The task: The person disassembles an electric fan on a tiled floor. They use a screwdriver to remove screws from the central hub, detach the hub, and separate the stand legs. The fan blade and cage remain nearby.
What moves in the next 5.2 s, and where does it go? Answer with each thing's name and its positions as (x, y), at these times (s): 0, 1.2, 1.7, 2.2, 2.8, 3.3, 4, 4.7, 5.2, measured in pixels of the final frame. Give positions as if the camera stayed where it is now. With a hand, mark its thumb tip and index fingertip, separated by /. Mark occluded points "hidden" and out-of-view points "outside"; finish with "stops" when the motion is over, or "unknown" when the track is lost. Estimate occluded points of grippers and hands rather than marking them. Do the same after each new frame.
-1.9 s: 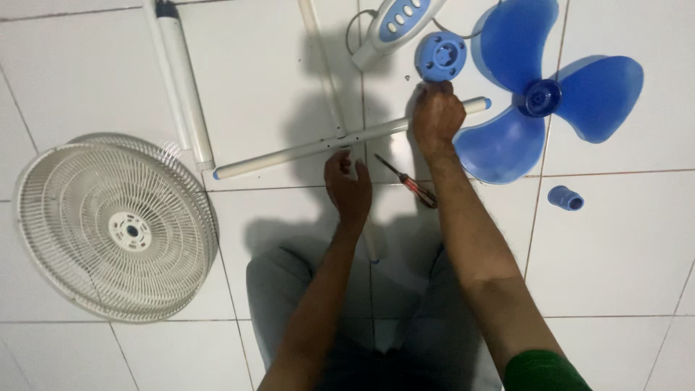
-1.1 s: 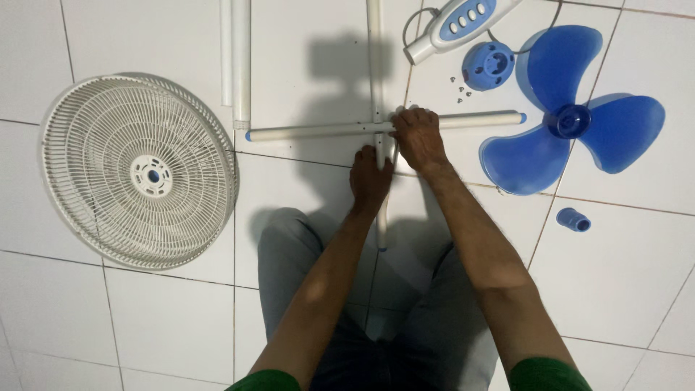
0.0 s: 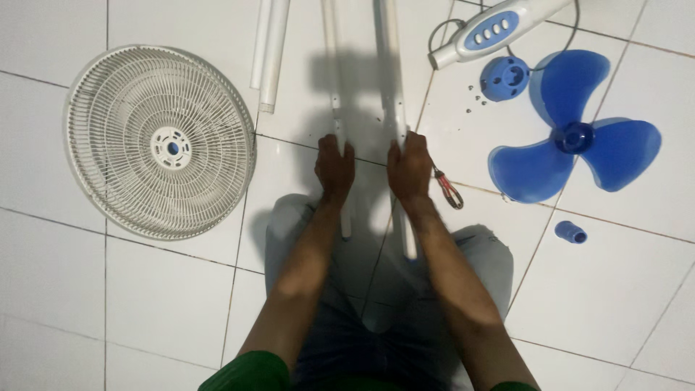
white base leg bar with blue tips: (400, 114) (372, 116) (369, 119) (373, 114) (402, 122) (398, 124) (395, 118) stops
white base leg bar with blue tips: (338, 114) (352, 114) (351, 114) (351, 114) (353, 120) (351, 118) (366, 116) stops
thick white stand tube with black collar: (275, 49) (275, 49) (275, 49) (275, 49) (275, 49) (310, 34) (264, 14) (255, 18) (260, 50)
red-handled screwdriver: (443, 182) (443, 182) (443, 182) (443, 182) (443, 182) (443, 182) (443, 182) (451, 174) (468, 167)
left hand: (348, 144)/(337, 140) (362, 125)/(342, 103) (357, 117)/(342, 83) (323, 91)/(300, 62) (365, 138)/(340, 116) (309, 84)/(263, 39) (267, 49)/(235, 31) (263, 50)/(225, 28) (316, 84)/(290, 60)
right hand: (393, 143)/(402, 135) (374, 143)/(386, 109) (388, 73)/(395, 44) (364, 129)/(381, 110) (393, 133)/(411, 125) (343, 172)/(366, 156) (356, 167)/(369, 165) (432, 164)/(446, 153) (443, 153)/(453, 150)

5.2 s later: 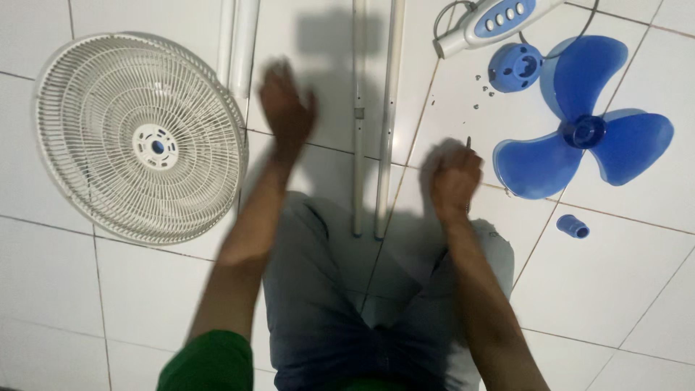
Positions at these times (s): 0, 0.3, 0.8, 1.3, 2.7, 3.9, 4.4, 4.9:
white base leg bar with blue tips: (390, 116) (392, 117) (417, 118) (445, 115) (467, 119) (434, 314) (431, 299) (380, 258)
white base leg bar with blue tips: (359, 113) (360, 115) (357, 137) stops
thick white stand tube with black collar: (245, 43) (245, 43) (278, 37) (258, 30) (264, 39) (314, 158) stops
red-handled screwdriver: (467, 168) (474, 185) stops
left hand: (311, 83)/(282, 58) (360, 143)/(330, 120) (278, 77)/(258, 65) (261, 68)/(237, 60) (264, 76)/(235, 43) (338, 116)/(345, 138) (289, 149)/(302, 174) (359, 219)/(378, 212)
right hand: (442, 155)/(452, 152) (380, 144)/(393, 127) (412, 149)/(423, 131) (439, 142)/(451, 122) (494, 156)/(506, 145) (453, 334)/(435, 324) (396, 306)/(418, 273) (423, 351)/(420, 338)

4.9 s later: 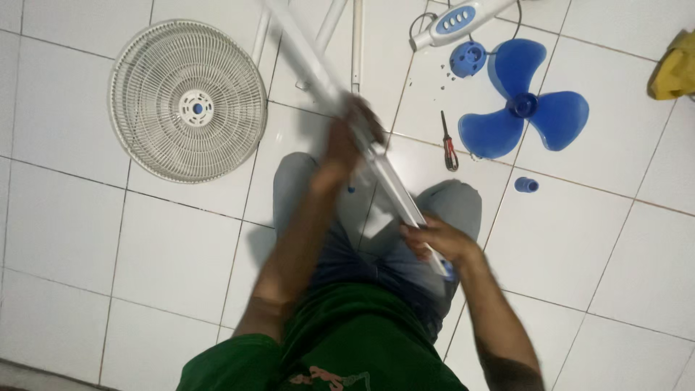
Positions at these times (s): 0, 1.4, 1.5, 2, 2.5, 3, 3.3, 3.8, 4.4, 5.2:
white base leg bar with blue tips: (371, 150) (438, 119) (438, 125) (442, 138) (511, 113) (469, 110) (456, 118) (459, 132) (452, 133) (415, 139)
white base leg bar with blue tips: (356, 87) (356, 87) (356, 87) (359, 104) (370, 92) (383, 93) (372, 120) (367, 127) (381, 137) (381, 137)
thick white stand tube with black collar: (328, 27) (324, 40) (325, 66) stops
left hand: (357, 106)/(371, 109) (324, 101)/(314, 86) (345, 106)/(329, 93) (366, 127)/(356, 118) (381, 112)/(367, 100) (386, 115)/(375, 104) (379, 135)/(370, 131) (372, 138)/(362, 134) (353, 147)/(331, 132) (387, 147)/(382, 130)
right hand: (404, 231)/(403, 230) (425, 207)/(430, 205) (423, 204)/(427, 203) (426, 194)/(429, 193) (462, 185)/(463, 184) (473, 162)/(479, 148) (465, 171)/(475, 152) (476, 184)/(482, 173) (502, 157)/(506, 147) (476, 146)/(486, 128)

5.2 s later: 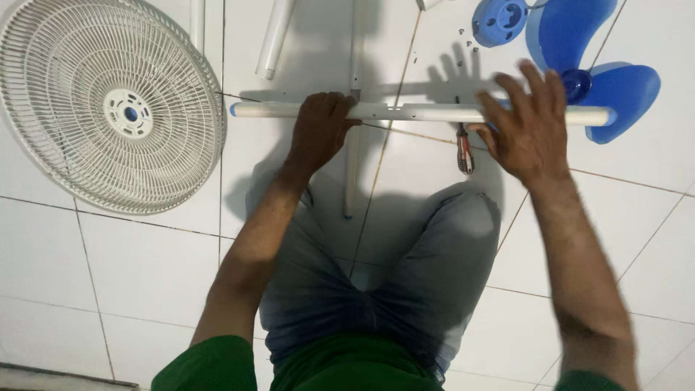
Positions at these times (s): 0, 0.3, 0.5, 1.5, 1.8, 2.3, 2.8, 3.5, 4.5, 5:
white base leg bar with blue tips: (396, 112) (372, 98) (365, 95) (367, 99) (356, 100) (360, 96) (357, 89) (356, 92) stops
red-handled screwdriver: (463, 139) (469, 135) (468, 135) hidden hidden (510, 188) stops
left hand: (360, 124)/(353, 102) (343, 114)/(335, 97) (335, 114)/(327, 98) (338, 110)/(333, 94) (333, 109)/(330, 92) (328, 102)/(325, 88) (326, 96)/(323, 79) (325, 98)/(322, 83) (352, 115)/(350, 73) (359, 115)/(360, 69)
right hand: (474, 127)/(490, 104) (459, 144)/(475, 135) (465, 139)/(474, 133) (502, 149)/(523, 129) (451, 116)/(458, 101) (442, 111)/(444, 101) (437, 104)/(439, 93) (430, 106)/(435, 91) stops

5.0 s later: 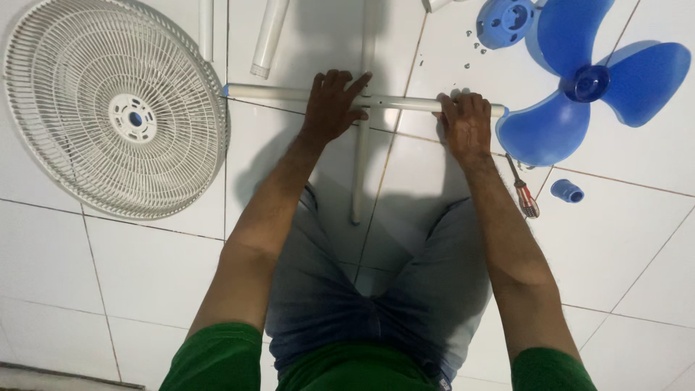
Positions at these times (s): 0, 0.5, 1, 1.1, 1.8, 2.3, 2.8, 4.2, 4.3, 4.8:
round blue base hub: (505, 23) (505, 23) (504, 24) (503, 23) (485, 119) (472, 183) (428, 204) (364, 153) (365, 147) (362, 125)
left hand: (367, 120)/(369, 75) (369, 121)/(370, 76) (361, 151)/(349, 120) (361, 162)/(351, 133) (448, 168)/(428, 105) (449, 196)/(445, 132) (400, 204)/(430, 147) (370, 157)/(363, 117) (370, 156)/(361, 111) (366, 152)/(353, 103)
right hand: (440, 116)/(442, 99) (436, 118)/(445, 98) (482, 47)/(528, 7) (478, 44)/(522, 6) (446, 141)/(519, 113) (428, 197)/(497, 160) (405, 217)/(461, 168) (364, 181)/(383, 127) (365, 174)/(382, 121) (369, 152)/(374, 103)

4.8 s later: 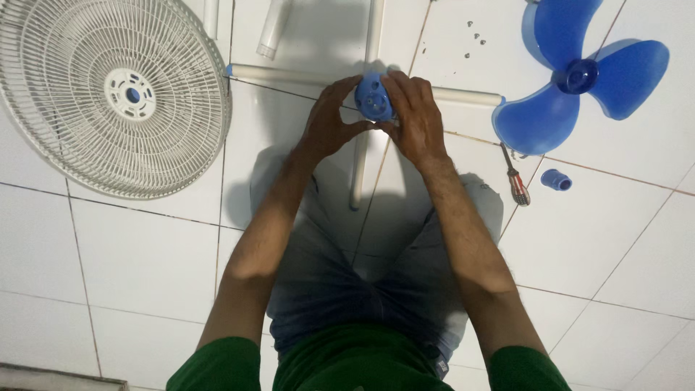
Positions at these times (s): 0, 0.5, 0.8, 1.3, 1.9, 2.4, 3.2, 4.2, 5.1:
left hand: (373, 127)/(361, 77) (370, 125)/(359, 78) (368, 120)/(360, 77) (368, 118)/(362, 78) (368, 116)/(357, 74) (364, 117)/(357, 81) (364, 114)/(357, 76) (361, 109)/(361, 71) (369, 112)/(362, 71)
right hand: (376, 127)/(384, 76) (368, 130)/(386, 78) (369, 124)/(383, 75) (365, 111)/(375, 73) (363, 117)/(369, 81) (371, 126)/(380, 74) (371, 120)/(392, 75) (370, 117)/(391, 72) (369, 125)/(379, 77)

